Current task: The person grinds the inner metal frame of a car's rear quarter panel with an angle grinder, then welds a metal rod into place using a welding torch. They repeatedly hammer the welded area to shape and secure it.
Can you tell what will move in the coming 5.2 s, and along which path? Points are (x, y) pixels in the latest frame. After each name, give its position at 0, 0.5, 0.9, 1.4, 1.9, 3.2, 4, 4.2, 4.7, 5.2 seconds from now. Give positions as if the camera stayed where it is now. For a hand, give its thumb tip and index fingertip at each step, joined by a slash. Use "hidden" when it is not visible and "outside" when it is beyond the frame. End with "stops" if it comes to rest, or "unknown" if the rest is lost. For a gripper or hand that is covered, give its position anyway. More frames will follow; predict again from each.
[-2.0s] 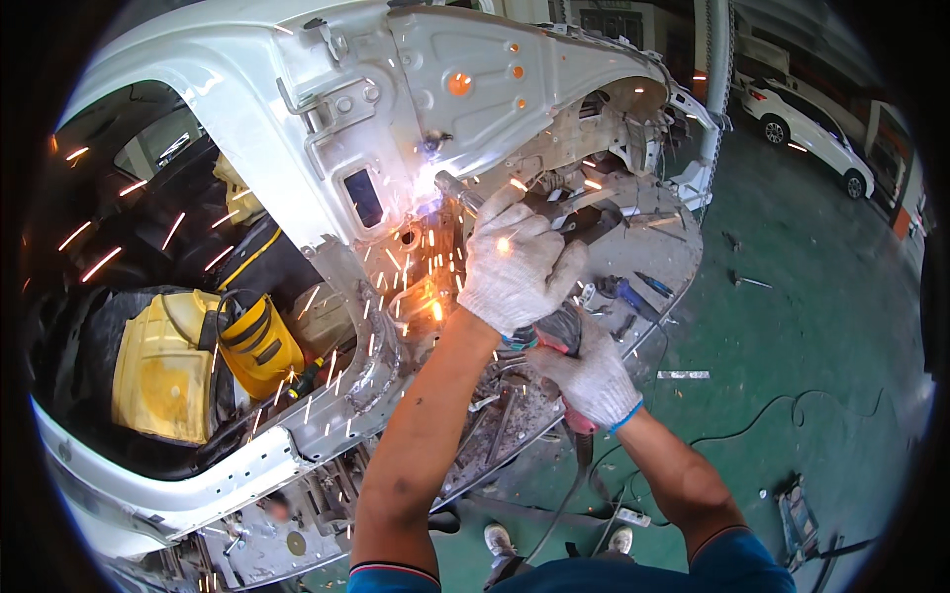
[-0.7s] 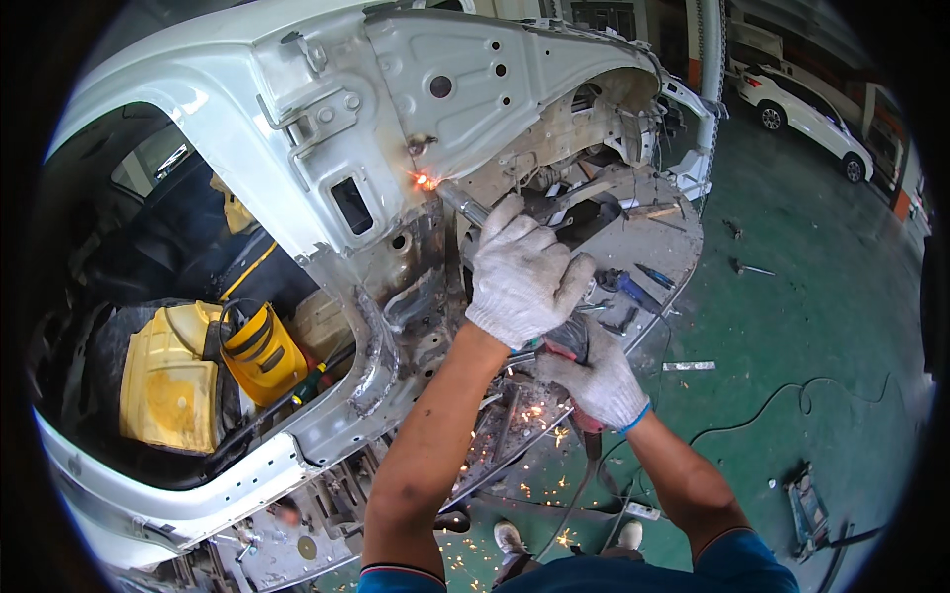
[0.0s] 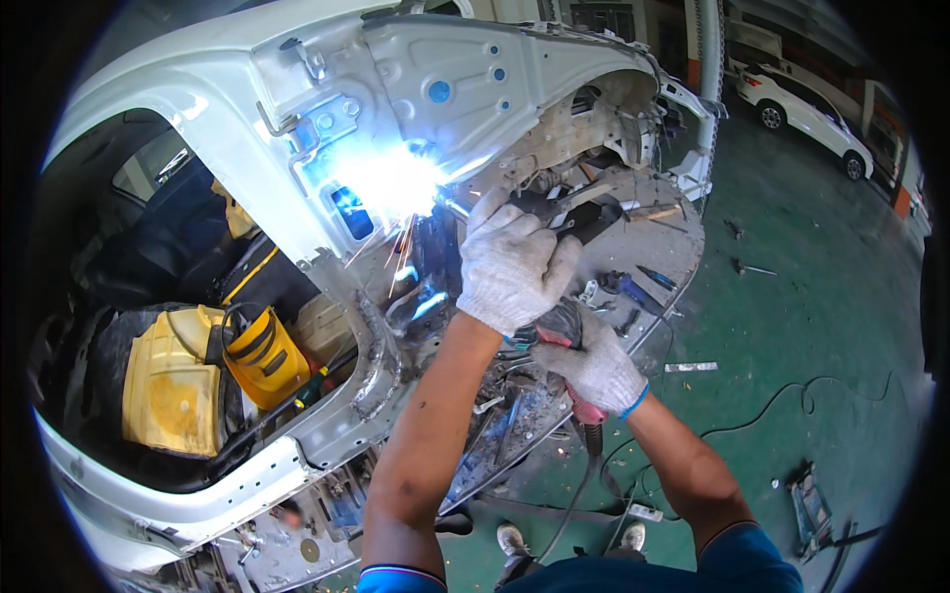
left hand: (570, 247)/(547, 254) (571, 247)/(545, 251) (584, 262)/(561, 267) (570, 249)/(553, 250) (569, 249)/(544, 253) (569, 245)/(547, 252) (579, 260)/(563, 258) (575, 251)/(553, 255) stops
right hand: (536, 356)/(545, 311) (538, 352)/(552, 323) (545, 364)/(551, 331) (536, 357)/(546, 307) (536, 356)/(541, 312) (536, 357)/(542, 313) (545, 362)/(548, 321) (544, 359)/(547, 321) (533, 356)/(544, 320) (532, 358)/(549, 341)

